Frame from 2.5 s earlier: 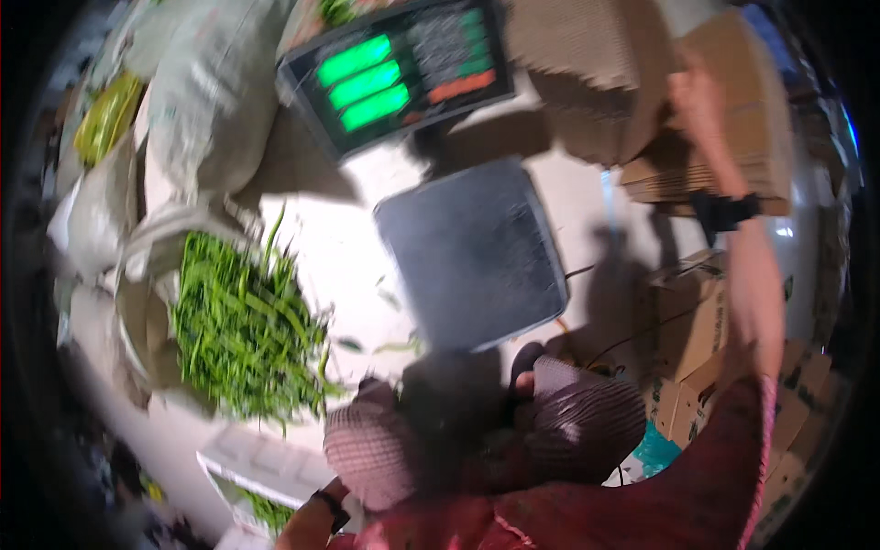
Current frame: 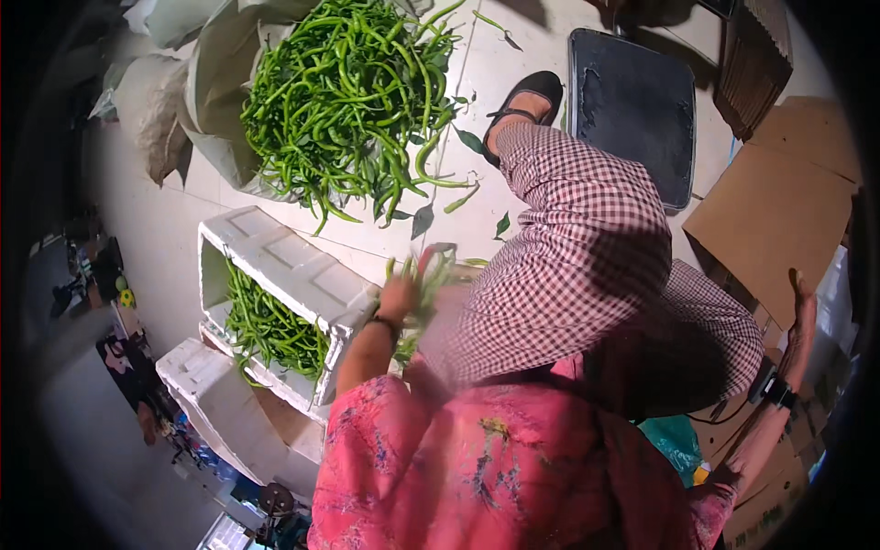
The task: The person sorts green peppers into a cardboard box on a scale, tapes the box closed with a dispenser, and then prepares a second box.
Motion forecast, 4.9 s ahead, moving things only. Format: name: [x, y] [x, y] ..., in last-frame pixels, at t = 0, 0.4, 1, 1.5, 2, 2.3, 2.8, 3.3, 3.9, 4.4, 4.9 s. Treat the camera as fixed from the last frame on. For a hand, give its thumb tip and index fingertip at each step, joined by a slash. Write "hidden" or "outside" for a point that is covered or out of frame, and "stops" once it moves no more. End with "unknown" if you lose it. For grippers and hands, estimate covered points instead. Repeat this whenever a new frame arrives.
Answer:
brown cardboard box: [777, 206] [798, 208] [753, 283] [718, 222] [771, 168] [784, 207] [742, 109] [773, 113] [712, 147] [706, 150] [720, 167]
left hand: [412, 290]/[412, 276] [375, 290]/[370, 291] [848, 190]/[785, 31] [740, 14]/outside [602, 12]/outside [701, 118]/[731, 80] [697, 132]/[692, 100] [728, 29]/[684, 2] outside [654, 1]/outside outside
right hand: [805, 280]/[800, 273] [813, 274]/[811, 263] [673, 408]/[702, 374] [718, 355]/[715, 289] [826, 265]/[822, 268] [787, 218]/[804, 200] [707, 145]/[710, 81] [792, 148]/[815, 121] [755, 239]/[784, 181] [740, 233]/[761, 169] [785, 222]/[797, 195]

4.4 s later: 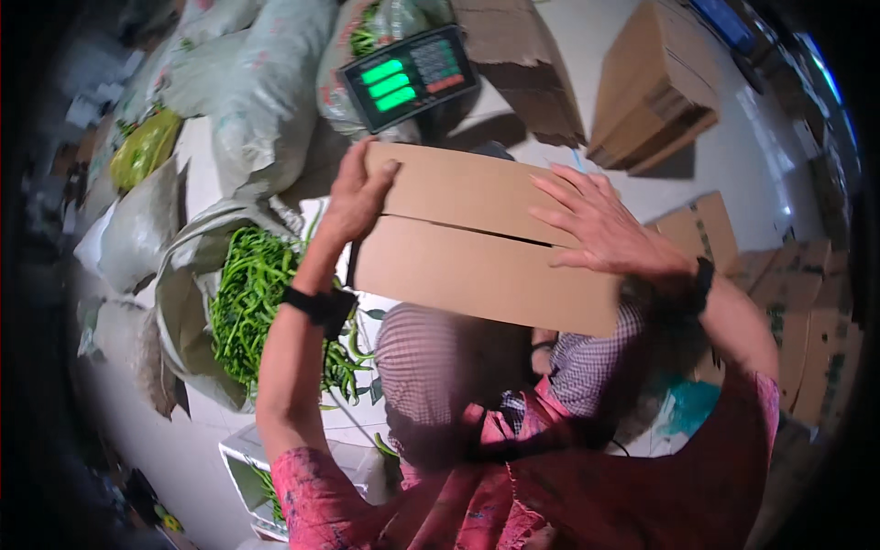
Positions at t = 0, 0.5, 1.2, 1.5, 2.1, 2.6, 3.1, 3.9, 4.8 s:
brown cardboard box: [484, 236] [505, 236] [515, 241] [519, 240] [496, 236] [497, 238] [526, 236] [526, 232] [501, 233]
yellow tape dispenser: hidden hidden hidden hidden hidden hidden [599, 318] [636, 290] [649, 167]
blue plastic strip: [584, 161] [584, 161] [584, 161] [584, 161] [584, 161] [584, 161] [584, 161] [584, 161] [605, 178]
left hand: [392, 167]/[377, 143] [381, 173]/[374, 156] [395, 166]/[386, 158] [403, 169]/[394, 156] [513, 232]/[500, 167] [511, 224]/[498, 162] [481, 208]/[477, 154] [481, 205]/[476, 152] [508, 217]/[509, 160]
right hand: [556, 262]/[536, 205] [594, 212]/[606, 170] [621, 178]/[608, 179] [609, 184]/[613, 175] [619, 191]/[616, 174] [603, 201]/[604, 172] [635, 303]/[634, 303] [631, 302]/[639, 294] [645, 195]/[662, 160]

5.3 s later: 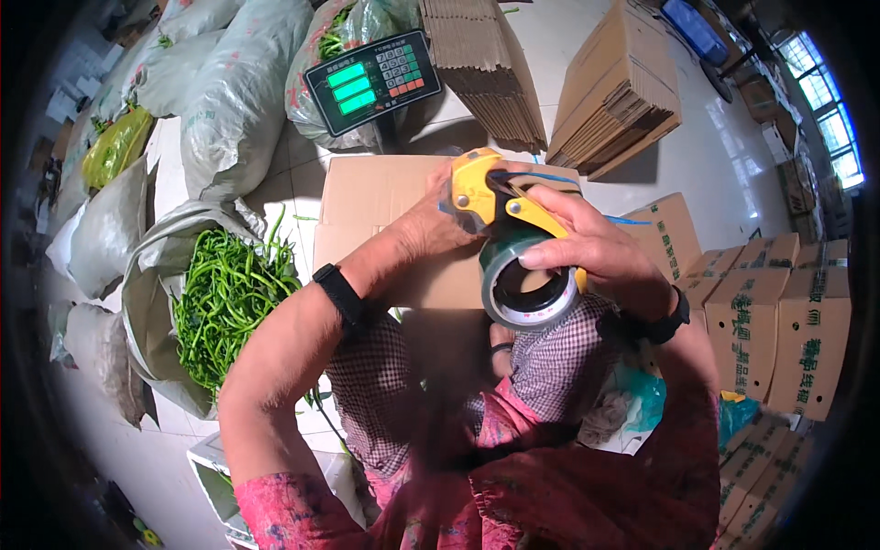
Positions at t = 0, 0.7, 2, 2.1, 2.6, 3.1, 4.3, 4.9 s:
brown cardboard box: [426, 231] [452, 232] [421, 239] [419, 236] [452, 231] [458, 233] [369, 228] [369, 228]
yellow tape dispenser: [516, 236] [621, 204] [484, 201] [489, 200] [622, 146] [606, 166] [435, 185] [444, 197]
blue plastic strip: [577, 195] [526, 191] hidden hidden [519, 157] [519, 157] hidden hidden
left hand: [500, 234]/[524, 186] [492, 181]/[487, 196] [447, 172]/[450, 145] [423, 186]/[419, 147] [364, 188]/[357, 153] [360, 174]/[355, 158] [307, 190]/[323, 177] [402, 186]/[420, 190]
right hand: [541, 246]/[506, 220] [641, 220]/[607, 180] [508, 229]/[510, 176] [512, 231]/[514, 176] [631, 163]/[632, 141] [616, 191]/[621, 163] [487, 237]/[482, 171] [490, 247]/[487, 182]

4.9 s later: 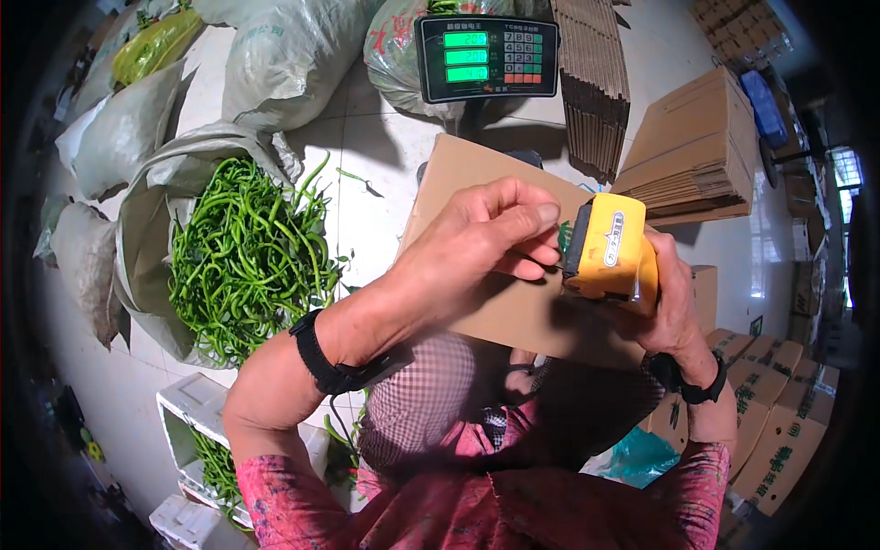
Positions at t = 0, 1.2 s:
left hand: [550, 213]/[561, 221] [543, 235]/[548, 245]

